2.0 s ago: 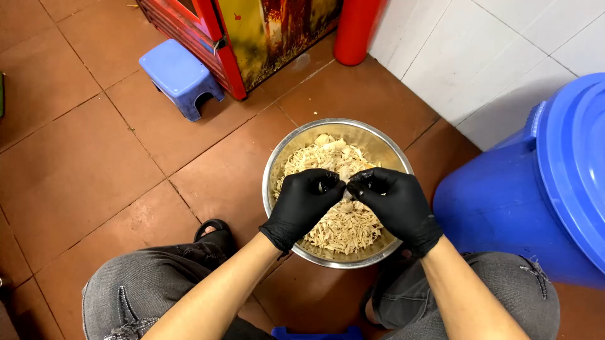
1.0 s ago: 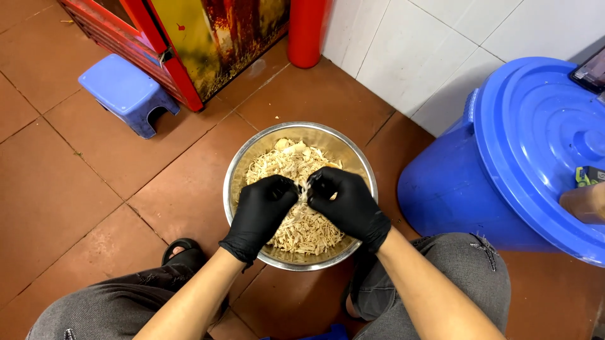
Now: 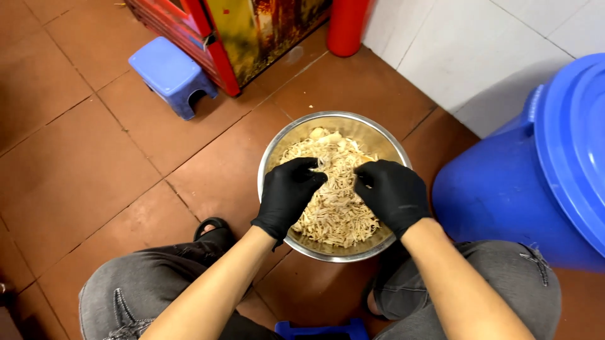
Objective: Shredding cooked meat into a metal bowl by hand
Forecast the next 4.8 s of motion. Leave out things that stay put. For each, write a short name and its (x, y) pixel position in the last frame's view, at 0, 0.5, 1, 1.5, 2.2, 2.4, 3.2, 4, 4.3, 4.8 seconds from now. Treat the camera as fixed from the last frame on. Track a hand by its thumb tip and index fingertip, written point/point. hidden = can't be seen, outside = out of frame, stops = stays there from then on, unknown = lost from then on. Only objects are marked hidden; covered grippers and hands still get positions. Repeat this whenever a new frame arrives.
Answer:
left hand: (326, 178)/(318, 163) (310, 201)/(304, 193) (327, 184)/(330, 184) (336, 187)/(332, 187) (330, 178)/(332, 177) (332, 184)/(329, 180) (345, 183)/(336, 181) (338, 181)/(329, 185) (337, 173)/(328, 183) (348, 183)/(342, 191)
right hand: (351, 181)/(358, 176) (334, 208)/(340, 199) (333, 180)/(334, 174) (341, 186)/(346, 175) (339, 188)/(342, 174) (338, 184)/(342, 179) (342, 177)/(348, 167) (342, 181)/(349, 170) (348, 178)/(350, 164) (349, 182)/(354, 169)

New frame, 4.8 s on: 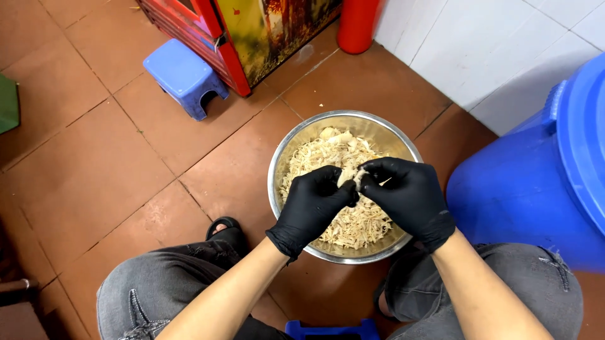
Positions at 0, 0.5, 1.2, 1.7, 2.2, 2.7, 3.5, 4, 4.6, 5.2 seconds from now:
piece of pale cooked meat: (348, 176) (347, 179) (338, 171) (341, 176) (341, 175) (339, 171) (352, 169) (349, 174) (346, 172) (324, 164)
left hand: (359, 184)/(353, 191) (348, 191)/(338, 191) (346, 179)/(344, 181) (348, 181)/(349, 185) (350, 186)/(338, 180) (343, 175)/(343, 181) (344, 179)/(344, 171) (347, 187)/(341, 178) (347, 177)/(345, 174) (332, 163)/(331, 164)
right hand: (360, 182)/(366, 170) (351, 194)/(354, 175) (356, 177)/(357, 169) (354, 186)/(359, 178) (350, 186)/(351, 182) (356, 182)/(356, 176) (350, 180)/(357, 175) (346, 187)/(353, 178) (350, 184)/(354, 176) (361, 176)/(367, 165)

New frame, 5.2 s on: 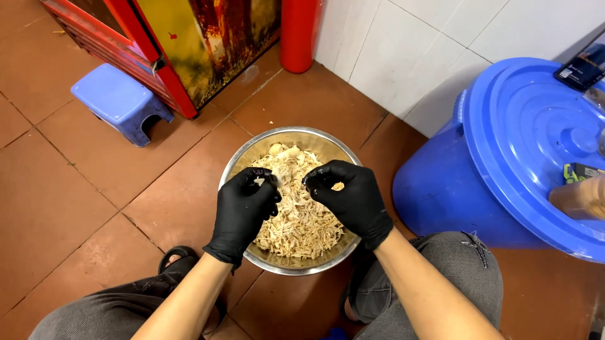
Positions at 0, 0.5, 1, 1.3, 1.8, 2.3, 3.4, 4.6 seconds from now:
piece of pale cooked meat: (268, 180) (284, 190) (291, 192) (270, 182) (289, 189) (292, 189) (298, 188) (291, 183)
left hand: (275, 178)/(275, 179) (290, 192)/(288, 190) (291, 195)/(290, 191) (280, 186)/(278, 181) (289, 190)/(288, 188) (293, 193)/(291, 190) (293, 196)/(294, 192) (290, 188)/(289, 185)
right hand: (303, 188)/(307, 177) (300, 191)/(306, 177) (300, 198)/(297, 188) (309, 186)/(308, 175) (298, 191)/(300, 184) (301, 193)/(300, 186) (299, 198)/(303, 187) (300, 189)/(301, 178)

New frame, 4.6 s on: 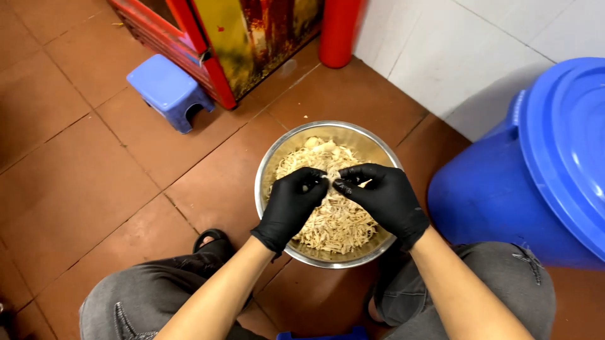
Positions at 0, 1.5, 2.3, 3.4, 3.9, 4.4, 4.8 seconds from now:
left hand: (328, 184)/(327, 180) (334, 192)/(319, 196) (328, 185)/(330, 184) (327, 193)/(324, 186) (330, 184)/(328, 181) (328, 183)/(327, 182) (332, 193)/(328, 187)
right hand: (339, 185)/(340, 174) (340, 187)/(354, 191) (331, 185)/(331, 178) (330, 191)/(334, 181) (340, 182)/(339, 173) (341, 180)/(345, 170) (334, 194)/(340, 183)

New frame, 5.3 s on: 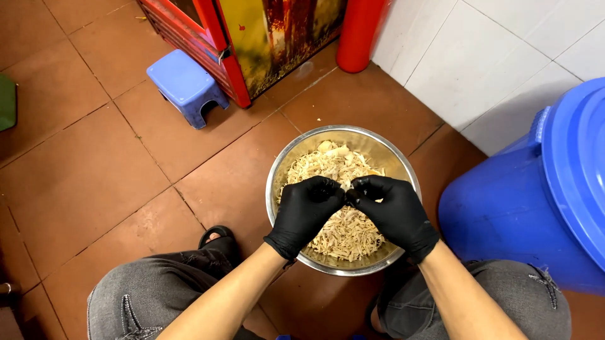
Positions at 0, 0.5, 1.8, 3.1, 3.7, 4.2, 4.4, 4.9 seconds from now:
piece of pale cooked meat: (346, 189) (349, 186) (359, 196) hidden hidden hidden hidden hidden
piece of pale cooked meat: hidden hidden hidden hidden (347, 187) (349, 178) (346, 181) (336, 177)
left hand: (343, 195)/(339, 190) (346, 196)/(343, 186) (323, 190)/(320, 186) (308, 220)/(309, 208) (344, 195)/(339, 186) (349, 186)/(345, 183) (353, 188)/(345, 186) (348, 184)/(343, 183)
right hand: (349, 197)/(350, 187) (354, 192)/(352, 185) (361, 200)/(359, 194) (353, 204)/(361, 192) (348, 194)/(353, 184) (355, 186)/(358, 179) (353, 184)/(353, 181) (357, 186)/(362, 179)

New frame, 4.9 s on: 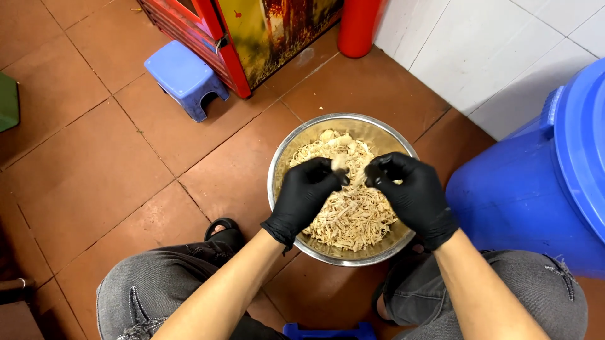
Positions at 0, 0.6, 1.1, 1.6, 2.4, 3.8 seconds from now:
piece of pale cooked meat: (339, 166) (345, 169) (340, 164) (347, 177) (339, 170) (346, 182)
left hand: (351, 173)/(346, 172) (352, 174)/(345, 176) (352, 171)/(346, 179) (350, 184)/(338, 189) (347, 178)/(340, 183) (356, 187)/(344, 189)
right hand: (361, 175)/(366, 168) (359, 178)/(360, 166) (362, 181)/(365, 173) (353, 190)/(359, 182) (364, 183)/(366, 167) (359, 191)/(368, 177)

